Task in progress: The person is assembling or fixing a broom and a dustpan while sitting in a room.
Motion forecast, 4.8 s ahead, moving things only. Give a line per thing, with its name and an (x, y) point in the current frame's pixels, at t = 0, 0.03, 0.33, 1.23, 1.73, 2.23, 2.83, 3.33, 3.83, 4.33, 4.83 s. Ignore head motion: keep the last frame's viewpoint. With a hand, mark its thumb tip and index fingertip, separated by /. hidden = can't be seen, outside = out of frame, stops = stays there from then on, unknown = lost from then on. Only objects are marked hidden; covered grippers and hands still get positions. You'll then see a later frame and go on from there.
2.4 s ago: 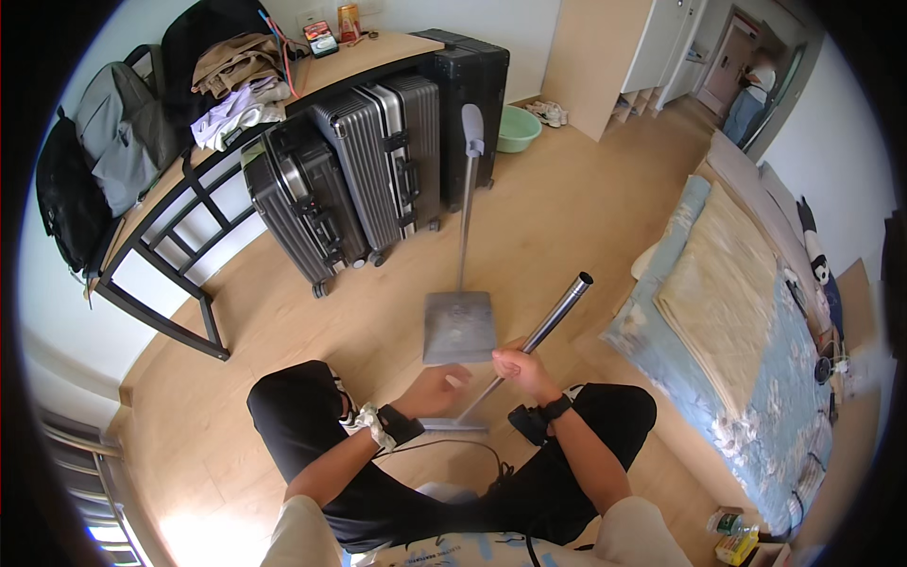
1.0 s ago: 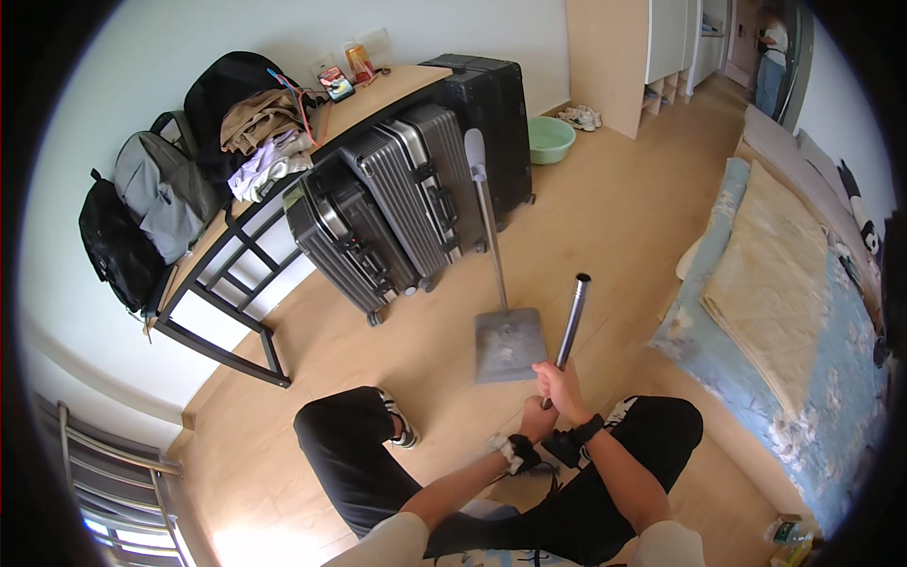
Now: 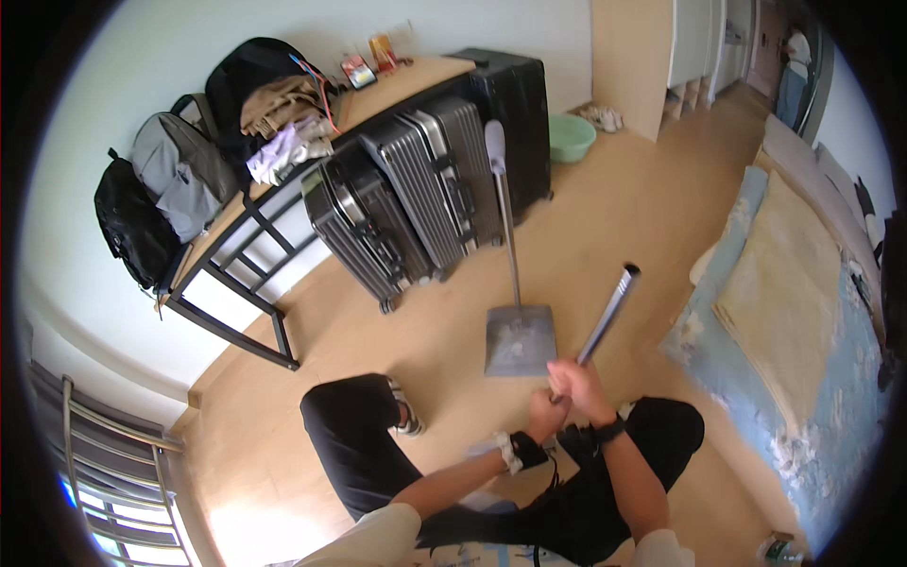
grey broom with metal handle: (574, 376) (573, 372) (565, 351) (562, 349) (553, 350) (564, 353) (564, 356) (564, 354) (573, 357) (580, 352) (576, 333)
left hand: (566, 386)/(561, 399) (566, 389)/(561, 404) (565, 373)/(558, 374) (566, 365)/(565, 361) (561, 381)/(555, 391) (560, 383)/(555, 391) (566, 385)/(560, 395) (566, 381)/(562, 389) (571, 371)/(567, 375) (578, 368)/(576, 357) (495, 397)/(497, 386)
right hand: (554, 361)/(573, 381) (554, 357)/(570, 376) (544, 339)/(555, 359) (540, 341)/(557, 359) (535, 345)/(555, 359) (539, 348)/(559, 361) (543, 348)/(560, 361) (545, 347)/(565, 363) (551, 347)/(565, 365) (564, 337)/(580, 356) (566, 314)/(575, 331)

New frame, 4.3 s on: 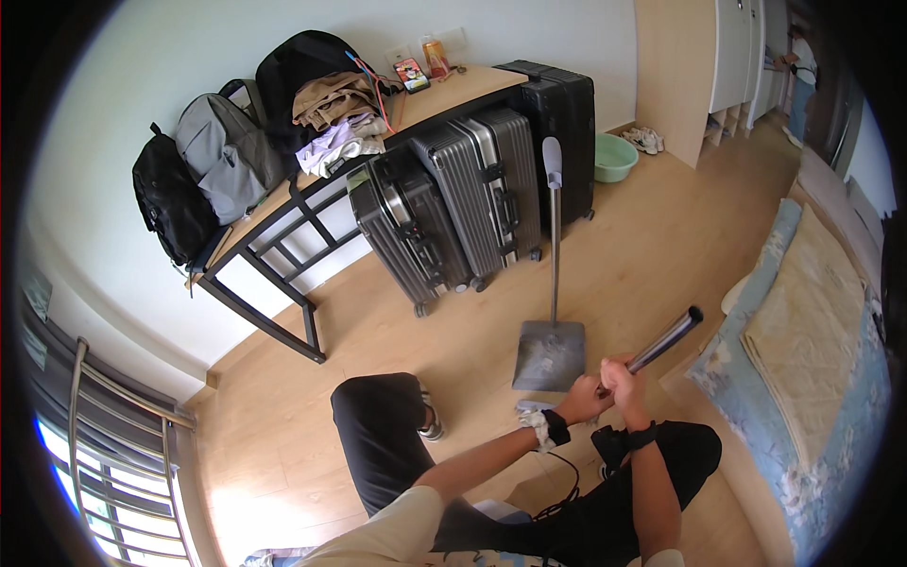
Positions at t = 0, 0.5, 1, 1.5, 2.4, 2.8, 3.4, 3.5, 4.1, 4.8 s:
grey broom with metal handle: (618, 378) (618, 359) (630, 356) (637, 379) (618, 373) (630, 373) (645, 367) (643, 372) (633, 372) (600, 383)
left hand: (614, 394)/(613, 383) (530, 414)/(533, 403) (533, 409)/(536, 401) (536, 407)/(538, 404) (505, 371)/(508, 368) (511, 376)/(514, 374) (516, 380)/(519, 378) (517, 380)/(519, 378) (513, 376)/(516, 374) (502, 370)/(506, 367)
right hand: (607, 361)/(619, 381) (610, 339)/(617, 357) (618, 337)/(623, 355) (650, 344)/(655, 368) (633, 334)/(645, 357) (648, 338)/(662, 360) (669, 336)/(678, 361) (663, 338)/(675, 361) (655, 341)/(666, 364) (619, 354)/(628, 375)

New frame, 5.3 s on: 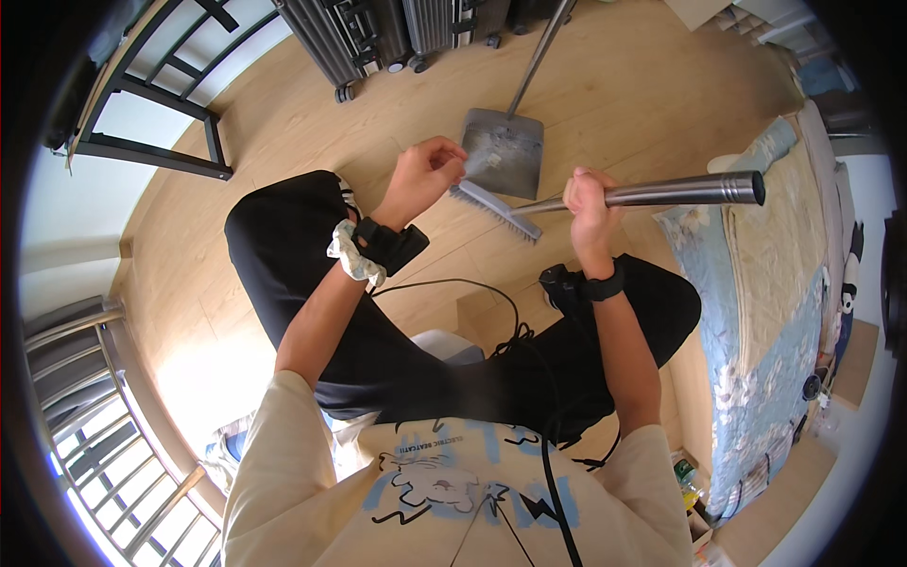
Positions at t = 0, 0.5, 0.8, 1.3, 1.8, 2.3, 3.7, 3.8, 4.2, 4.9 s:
grey broom with metal handle: (574, 201) (591, 205) (596, 199) (600, 202) (603, 206) (610, 207) (610, 198) (618, 200) (612, 201) (618, 203)
right hand: (580, 171)/(588, 203) (612, 181)/(623, 215) (618, 167)/(626, 201) (624, 168)/(633, 200) (623, 176)/(635, 206) (620, 183)/(632, 215) (626, 187)/(640, 216) (633, 189)/(646, 218) (622, 184)/(636, 213) (639, 181)/(650, 210)

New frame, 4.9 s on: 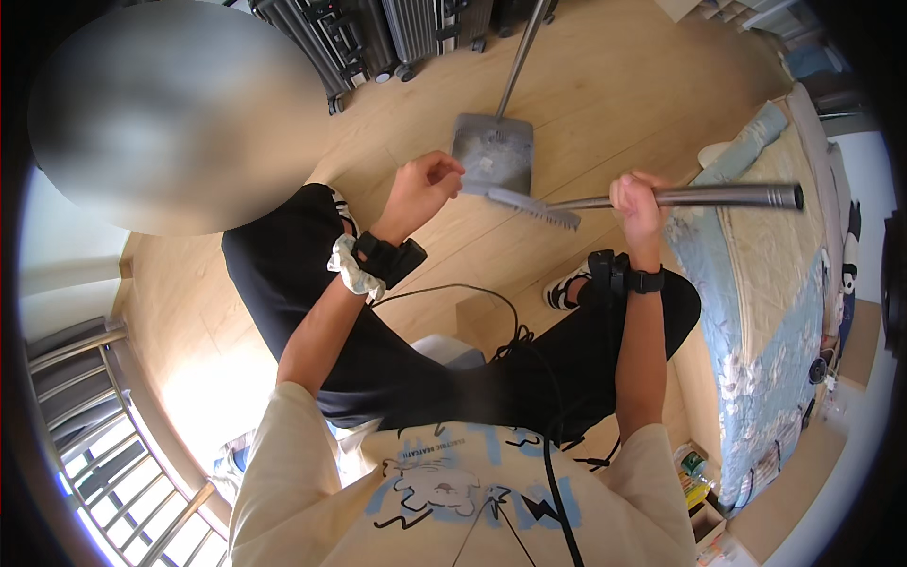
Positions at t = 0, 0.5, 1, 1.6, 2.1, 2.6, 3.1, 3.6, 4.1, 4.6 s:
grey broom with metal handle: (609, 201) (595, 212) (585, 221) (560, 219) (567, 215) (570, 202) (581, 247) (593, 225) (605, 226) (594, 226)
left hand: (455, 179)/(458, 175) (455, 182)/(460, 179) (515, 259)/(522, 213) (555, 259)/(552, 210) (566, 254)/(559, 213) (566, 238)/(554, 202) (557, 251)/(540, 248) (577, 228)/(564, 230) (581, 233)/(569, 237) (576, 228)/(563, 230)
right hand: (628, 178)/(641, 206) (611, 180)/(627, 207) (584, 197)/(600, 224) (564, 205)/(568, 225) (572, 206)/(577, 202) (592, 174)/(602, 194) (643, 258)/(649, 245) (654, 230)/(669, 219) (663, 209)/(671, 209) (639, 219)/(655, 207)

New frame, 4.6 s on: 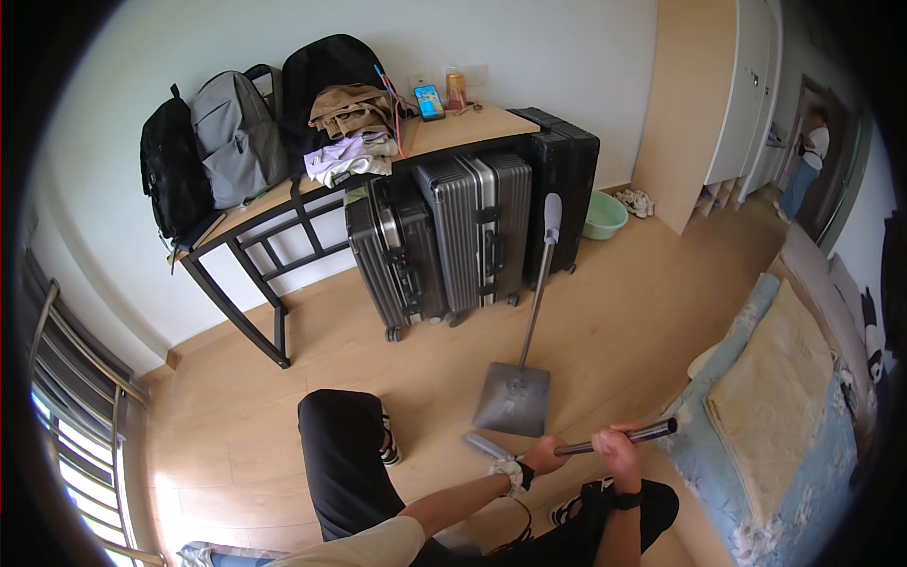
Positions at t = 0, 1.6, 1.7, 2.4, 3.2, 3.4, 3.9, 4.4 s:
grey broom with metal handle: (578, 448) (580, 456) (581, 457) (574, 470) (581, 451) (577, 475) (575, 465) (579, 466)
left hand: (570, 452)/(559, 455) (572, 459)/(563, 462) (572, 461)/(563, 465) (568, 477)/(559, 482) (576, 456)/(567, 460) (571, 477)/(563, 479) (567, 467)/(561, 470) (575, 464)/(568, 467)
right hand: (603, 436)/(615, 426) (619, 429)/(622, 427) (620, 433)/(624, 431) (609, 445)/(615, 435) (605, 444)/(612, 435) (609, 456)/(617, 451) (607, 455)/(616, 449) (613, 467)/(617, 460)

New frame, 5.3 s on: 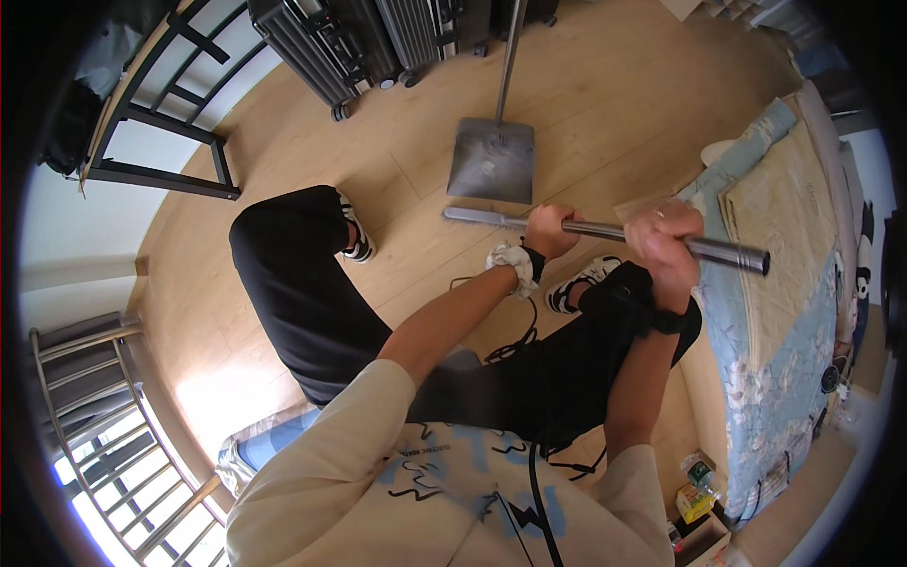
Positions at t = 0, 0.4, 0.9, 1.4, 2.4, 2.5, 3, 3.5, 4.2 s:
grey broom with metal handle: (590, 228) (583, 221) (576, 246) (574, 255) (576, 251) (575, 255) (574, 254) (556, 223) (524, 235)
left hand: (580, 217)/(567, 227) (578, 216)/(566, 225) (573, 244)/(564, 249) (572, 255)/(563, 257) (572, 246)/(559, 251) (575, 261)/(559, 260) (564, 252)/(557, 252) (558, 226)/(549, 233) (535, 235)/(526, 240)
right hand: (657, 233)/(665, 238) (647, 225)/(655, 225) (641, 235)/(650, 224) (639, 247)/(653, 246) (652, 259)/(668, 262) (638, 237)/(653, 232) (624, 243)/(638, 228) (583, 187)/(600, 192) (761, 216)/(765, 135)

